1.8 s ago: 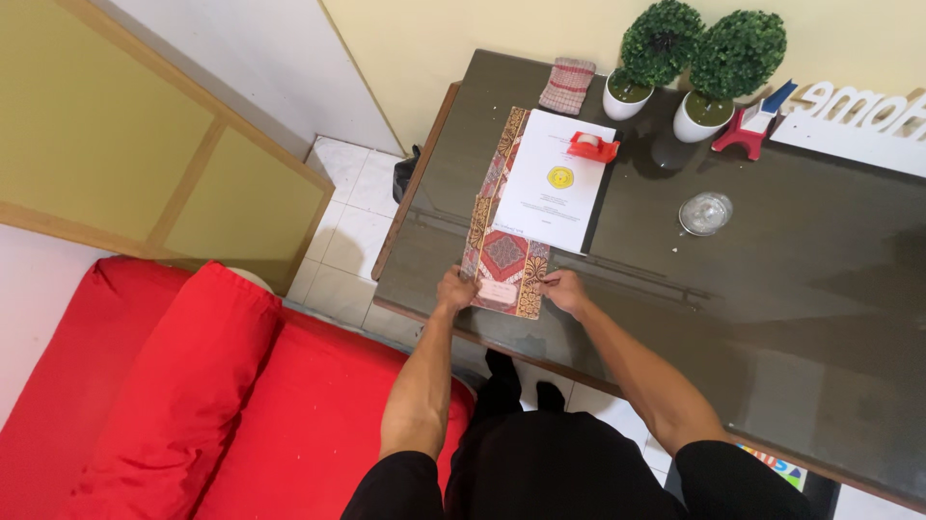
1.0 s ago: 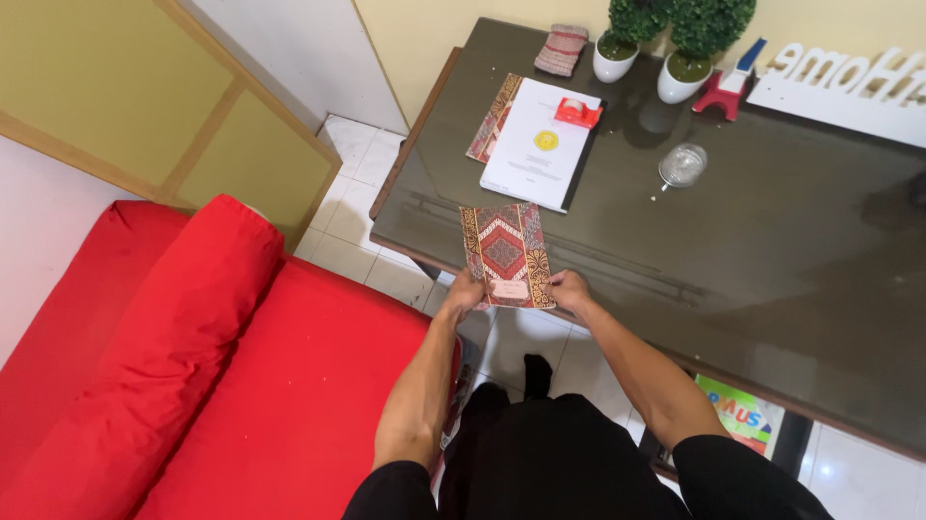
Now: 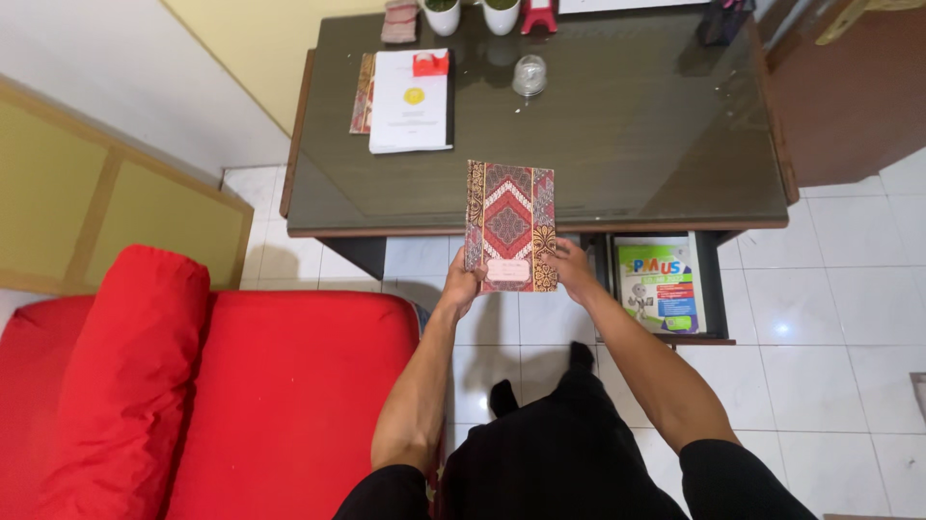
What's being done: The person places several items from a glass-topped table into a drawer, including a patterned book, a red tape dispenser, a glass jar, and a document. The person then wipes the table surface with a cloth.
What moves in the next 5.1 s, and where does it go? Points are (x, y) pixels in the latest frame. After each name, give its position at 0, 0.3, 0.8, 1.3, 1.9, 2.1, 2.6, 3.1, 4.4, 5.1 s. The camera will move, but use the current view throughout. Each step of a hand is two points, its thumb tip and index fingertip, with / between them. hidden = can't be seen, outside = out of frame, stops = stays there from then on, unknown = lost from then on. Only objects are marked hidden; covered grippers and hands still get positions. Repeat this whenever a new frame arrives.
red patterned book: (509, 225) (540, 225) (602, 192) (598, 180) (589, 165) stops
left hand: (486, 264)/(484, 241) (518, 261)/(517, 238) (589, 214)/(585, 204) (592, 194)/(574, 189) (650, 245)/(652, 237) (656, 263)/(657, 233) (652, 260)/(644, 246) (669, 248)/(668, 229) (666, 325)/(665, 299) (663, 352)/(665, 328)
right hand: (544, 255)/(547, 241) (580, 254)/(584, 241) (653, 211)/(650, 195) (654, 213)/(651, 189) (705, 253)/(696, 242) (693, 265)/(685, 234) (684, 259)/(673, 239) (674, 252)/(672, 239) (690, 323)/(677, 300) (675, 359)/(671, 335)

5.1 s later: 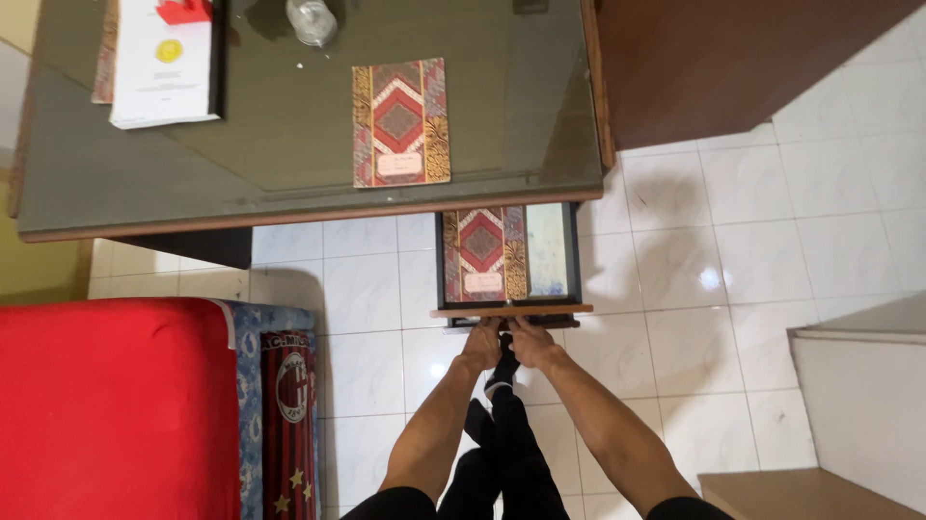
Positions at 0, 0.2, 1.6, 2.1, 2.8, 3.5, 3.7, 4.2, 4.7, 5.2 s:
red patterned book: (399, 123) (399, 123) (419, 151) (456, 244) (482, 293) (485, 255) (484, 251) (486, 247) (482, 240) (482, 240)
left hand: (497, 342)/(502, 314) (495, 352)/(501, 319) (404, 201)/(382, 188) (436, 297)/(434, 282) (456, 341)/(448, 325) (472, 307)/(456, 286) (473, 313)/(467, 304) (471, 303)/(457, 282) (433, 358)/(425, 331) (347, 385)/(345, 372)
right hand: (512, 347)/(513, 319) (514, 352)/(514, 324) (458, 179)/(464, 171) (497, 280)/(504, 262) (518, 331)/(517, 313) (521, 285)/(529, 275) (526, 280)/(527, 272) (520, 290)/(532, 258) (503, 328)/(512, 302) (431, 337)/(432, 325)

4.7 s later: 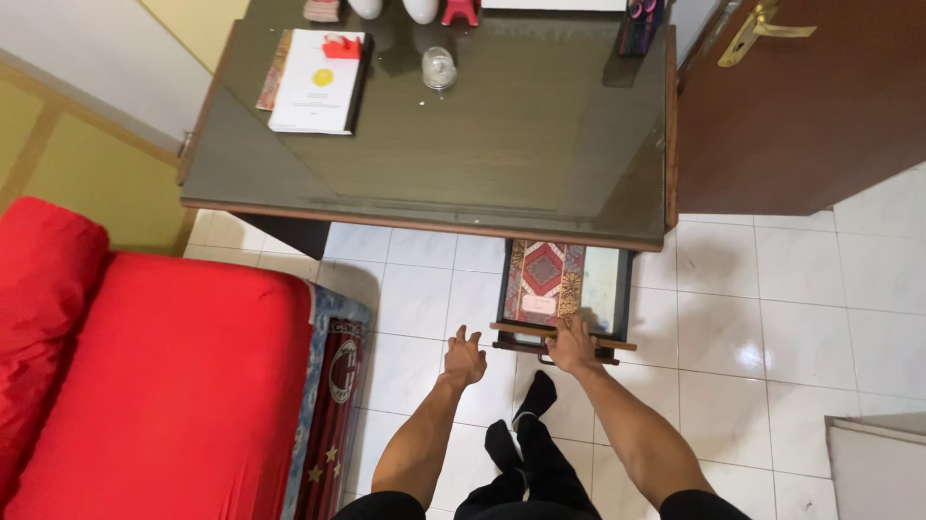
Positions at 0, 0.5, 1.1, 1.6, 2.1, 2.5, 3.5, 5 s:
red patterned book: (273, 71) (273, 71) (273, 71) (273, 71) (273, 71) (273, 71) (291, 49) (262, 90)
white bound document: (321, 81) (321, 81) (321, 81) (321, 81) (321, 81) (321, 81) (329, 49) (350, 70)
left hand: (483, 355)/(479, 331) (409, 360)/(408, 350) (327, 286)/(327, 278) (303, 237)/(306, 234) (314, 169)/(315, 169) (297, 116)/(289, 114) (302, 96)/(299, 108) (266, 150)/(266, 148)
right hand: (547, 342)/(558, 321) (489, 334)/(490, 324) (405, 248)/(406, 243) (385, 209)/(387, 206) (391, 147)/(393, 145) (359, 101)/(359, 97) (309, 109)/(296, 90) (312, 122)/(328, 99)

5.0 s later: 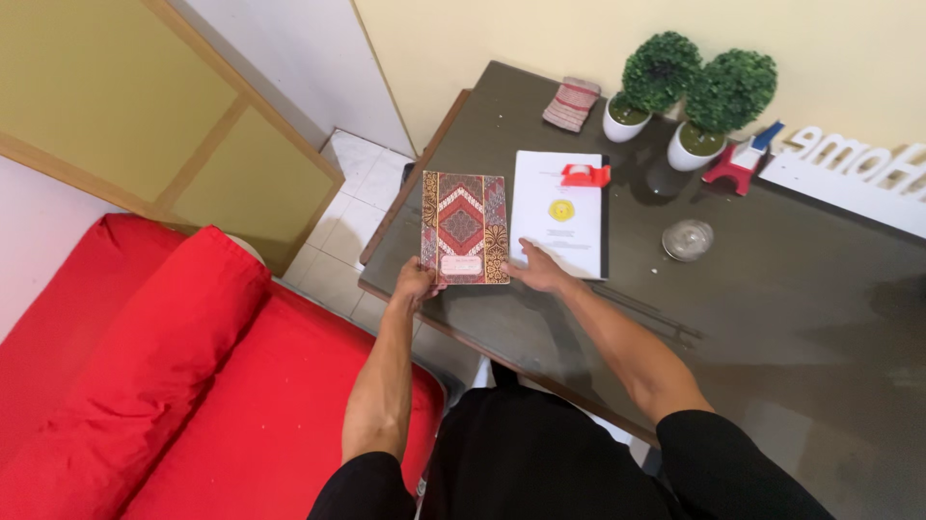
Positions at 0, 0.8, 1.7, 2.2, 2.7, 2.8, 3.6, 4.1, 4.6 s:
red patterned book: (463, 227) (535, 302) (587, 318) (576, 339) (545, 440) (536, 458) outside outside (669, 518)
white bound document: (560, 214) (532, 231) stops
left hand: (434, 269)/(434, 265) (491, 358)/(498, 334) (534, 323)/(543, 314) (527, 350)/(535, 340) (493, 458)/(501, 440) (486, 478)/(495, 461) outside outside outside
right hand: (499, 267)/(520, 234) (566, 332)/(571, 299) (614, 354)/(617, 333) (609, 377)/(615, 351) (566, 491)/(579, 460) outside/(575, 487) outside outside outside

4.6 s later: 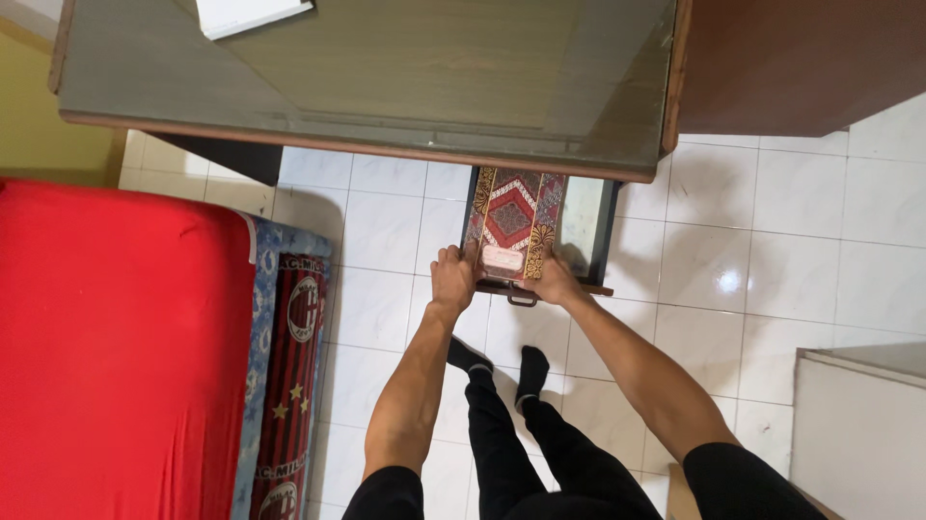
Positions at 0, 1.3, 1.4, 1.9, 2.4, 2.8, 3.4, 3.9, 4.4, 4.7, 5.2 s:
left hand: (481, 271)/(471, 242) (482, 247)/(472, 213) (483, 245)/(472, 217) (477, 242)/(475, 229) (447, 337)/(440, 309) (382, 290)/(375, 275) (266, 297)/(263, 288) (241, 218)/(241, 214) (237, 123)/(237, 121) (252, 61)/(252, 59) outside
right hand: (520, 284)/(550, 240) (532, 249)/(561, 213) (533, 247)/(562, 213) (542, 247)/(566, 215) (534, 271)/(541, 244) (455, 248)/(451, 235) (402, 218)/(400, 208) (334, 130)/(333, 126) (334, 57)/(336, 57) (339, 18)/(341, 18) outside

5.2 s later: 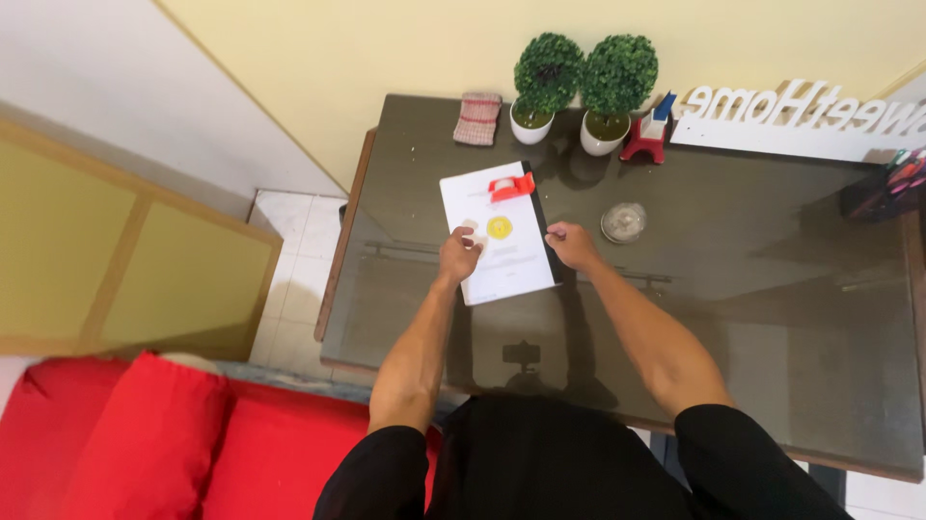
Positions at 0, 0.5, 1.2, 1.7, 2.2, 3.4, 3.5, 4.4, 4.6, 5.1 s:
red tape dispenser: (511, 188) (494, 195) (495, 213) (526, 270) (545, 327) (554, 482) (558, 513) outside outside outside
left hand: (479, 247)/(468, 233) (485, 219)/(468, 188) (483, 229)/(481, 209) (509, 283)/(507, 260) (524, 332)/(522, 307) (527, 461)/(520, 435) (531, 484)/(522, 458) outside outside outside
right hand: (546, 235)/(548, 228) (515, 215)/(532, 198) (510, 235)/(520, 215) (538, 280)/(536, 248) (552, 326)/(551, 303) (564, 477)/(567, 445) (566, 508)/(570, 476) outside outside outside

